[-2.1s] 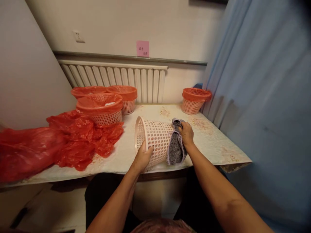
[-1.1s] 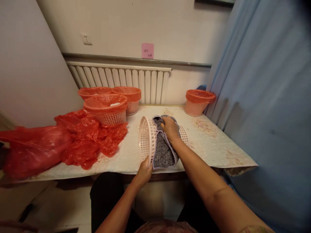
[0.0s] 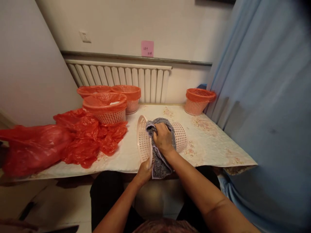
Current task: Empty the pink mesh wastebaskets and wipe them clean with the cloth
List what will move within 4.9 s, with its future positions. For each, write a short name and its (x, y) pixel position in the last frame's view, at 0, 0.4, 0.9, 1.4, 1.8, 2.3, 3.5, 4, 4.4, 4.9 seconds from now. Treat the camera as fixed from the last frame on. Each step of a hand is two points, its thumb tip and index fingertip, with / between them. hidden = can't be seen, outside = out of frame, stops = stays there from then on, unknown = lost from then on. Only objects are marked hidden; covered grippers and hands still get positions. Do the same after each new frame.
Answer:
grey cloth with purple trim: (161, 148) (162, 149) (173, 143) (176, 148) (157, 149) (161, 149) (165, 148) (160, 148) (161, 148) (177, 145)
left hand: (155, 165)/(158, 161) (160, 163)/(161, 156) (159, 153)/(160, 146) (157, 154)/(159, 149) (153, 158)/(158, 153) (160, 162)/(161, 157) (155, 155)/(158, 148) (158, 164)/(160, 158) (160, 153)/(160, 147) (158, 149)/(158, 141)
right hand: (155, 131)/(153, 128) (154, 125)/(153, 124) (171, 124)/(170, 123) (183, 136)/(182, 134) (155, 137)/(152, 132) (155, 126)/(153, 125) (166, 141)/(164, 137) (154, 125)/(153, 124) (156, 127)/(154, 127) (178, 126)/(176, 125)

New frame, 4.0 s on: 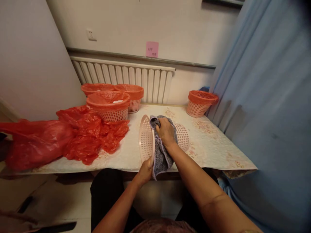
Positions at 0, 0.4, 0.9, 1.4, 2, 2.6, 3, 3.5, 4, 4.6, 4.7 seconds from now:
grey cloth with purple trim: (163, 148) (164, 148) (179, 146) (169, 147) (163, 146) (171, 147) (180, 147) (161, 146) (164, 148) (180, 147) (180, 145)
left hand: (160, 164)/(162, 158) (162, 153)/(163, 147) (160, 149)/(161, 141) (156, 151)/(159, 144) (160, 164)/(162, 158) (161, 153)/(162, 145) (158, 154)/(160, 147) (158, 156)/(162, 151) (163, 160)/(164, 153) (161, 152)/(161, 144) (160, 152)/(161, 144)
right hand: (158, 124)/(156, 124) (160, 126)/(158, 126) (180, 127)/(179, 126) (172, 139)/(171, 136) (159, 123)/(158, 123) (171, 128)/(170, 127) (188, 133)/(187, 133) (159, 134)/(157, 130) (160, 127)/(158, 128) (183, 129)/(182, 128) (186, 130)/(185, 129)

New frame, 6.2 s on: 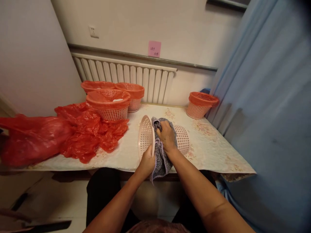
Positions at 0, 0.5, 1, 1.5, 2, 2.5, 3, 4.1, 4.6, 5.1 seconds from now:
pink mesh wastebasket: (162, 139) (162, 140) (163, 139) (162, 139) (160, 135) (157, 131) (152, 125) (152, 126) (152, 127) (150, 129)
grey cloth with purple trim: (162, 149) (167, 150) (167, 151) (166, 151) (163, 148) (160, 143) (157, 136) (151, 132) (153, 132) (153, 135)
left hand: (160, 152)/(161, 144) (158, 153)/(159, 147) (158, 157)/(160, 151) (158, 158)/(161, 152) (154, 153)/(158, 147) (152, 145)/(155, 141) (148, 137)/(152, 134) (147, 138)/(151, 139) (149, 143)/(152, 143) (148, 143)/(152, 141)
right hand: (159, 127)/(158, 128) (167, 131)/(165, 130) (168, 134)/(166, 133) (168, 136)/(166, 134) (166, 134)/(164, 132) (164, 129)/(162, 128) (161, 124)/(160, 123) (154, 123)/(153, 121) (154, 113)/(153, 114) (155, 122)/(153, 122)

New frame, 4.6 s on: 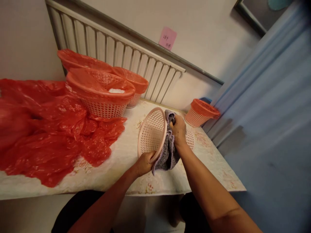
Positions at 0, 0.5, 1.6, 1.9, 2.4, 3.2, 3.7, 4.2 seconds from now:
pink mesh wastebasket: (164, 137) (164, 140) (162, 139) (161, 138) (163, 145) (163, 138) (163, 138) (162, 145)
grey cloth with purple trim: (168, 145) (170, 151) (167, 150) (172, 146) (174, 156) (175, 156) (171, 147) (173, 157)
left hand: (160, 159)/(162, 158) (161, 161)/(166, 158) (156, 161)/(160, 160) (157, 164)/(162, 163) (165, 173)/(168, 169) (157, 162)/(161, 162) (156, 164)/(162, 161) (165, 174)/(167, 170)
right hand: (171, 120)/(170, 121) (173, 134)/(171, 132) (172, 133)/(170, 131) (170, 118)/(169, 118) (176, 135)/(174, 135) (181, 150)/(181, 145) (172, 120)/(172, 121) (177, 141)/(174, 140)

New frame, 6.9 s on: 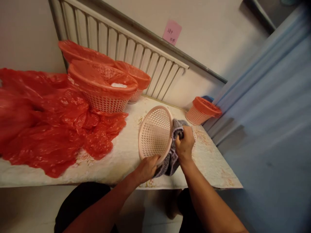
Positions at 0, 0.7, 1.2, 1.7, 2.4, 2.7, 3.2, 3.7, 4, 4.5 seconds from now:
pink mesh wastebasket: (164, 136) (170, 142) (182, 149) (182, 152) (183, 158) (191, 163) (184, 153) (182, 150) (181, 151) (186, 156)
grey cloth with purple trim: (174, 149) (178, 153) (185, 167) (195, 169) (197, 176) (196, 177) (193, 163) (187, 165) (186, 168) (191, 170)
left hand: (157, 164)/(163, 162) (170, 166)/(174, 162) (178, 177)/(184, 165) (180, 185)/(183, 174) (187, 193)/(186, 186) (199, 178)/(196, 165) (181, 177)/(182, 163) (171, 175)/(175, 167) (173, 180)/(175, 174) (188, 178)/(189, 168)
right hand: (178, 134)/(177, 132) (182, 137)/(180, 135) (189, 153)/(186, 144) (205, 156)/(203, 153) (194, 145)/(190, 143) (196, 147)/(191, 143) (205, 142)/(202, 141) (188, 163)/(188, 153) (188, 142)/(184, 137) (191, 145)/(187, 143)

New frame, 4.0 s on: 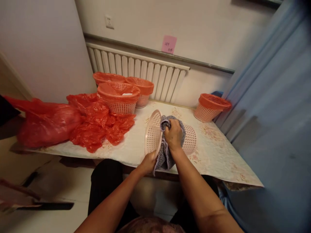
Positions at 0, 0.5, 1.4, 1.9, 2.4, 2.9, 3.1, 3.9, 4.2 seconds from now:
pink mesh wastebasket: (169, 137) (169, 137) (169, 136) (170, 134) (170, 134) (176, 138) (178, 137) (176, 138) (176, 139)
grey cloth with purple trim: (167, 145) (170, 146) (184, 145) (186, 142) (197, 146) (185, 145) (172, 151) (182, 154) (181, 153)
left hand: (161, 157)/(165, 154) (169, 152)/(171, 146) (174, 152)/(177, 147) (169, 142)/(167, 131) (157, 126)/(157, 126) (173, 145)/(172, 146) (169, 145)/(170, 145) (167, 149)/(168, 148) (167, 149)/(167, 148)
right hand: (168, 127)/(166, 123) (171, 129)/(168, 127) (191, 133)/(189, 130) (186, 144)/(184, 141) (199, 143)/(198, 139) (194, 136)/(191, 136) (174, 137)/(171, 138) (168, 155)/(168, 146) (173, 160)/(167, 152)

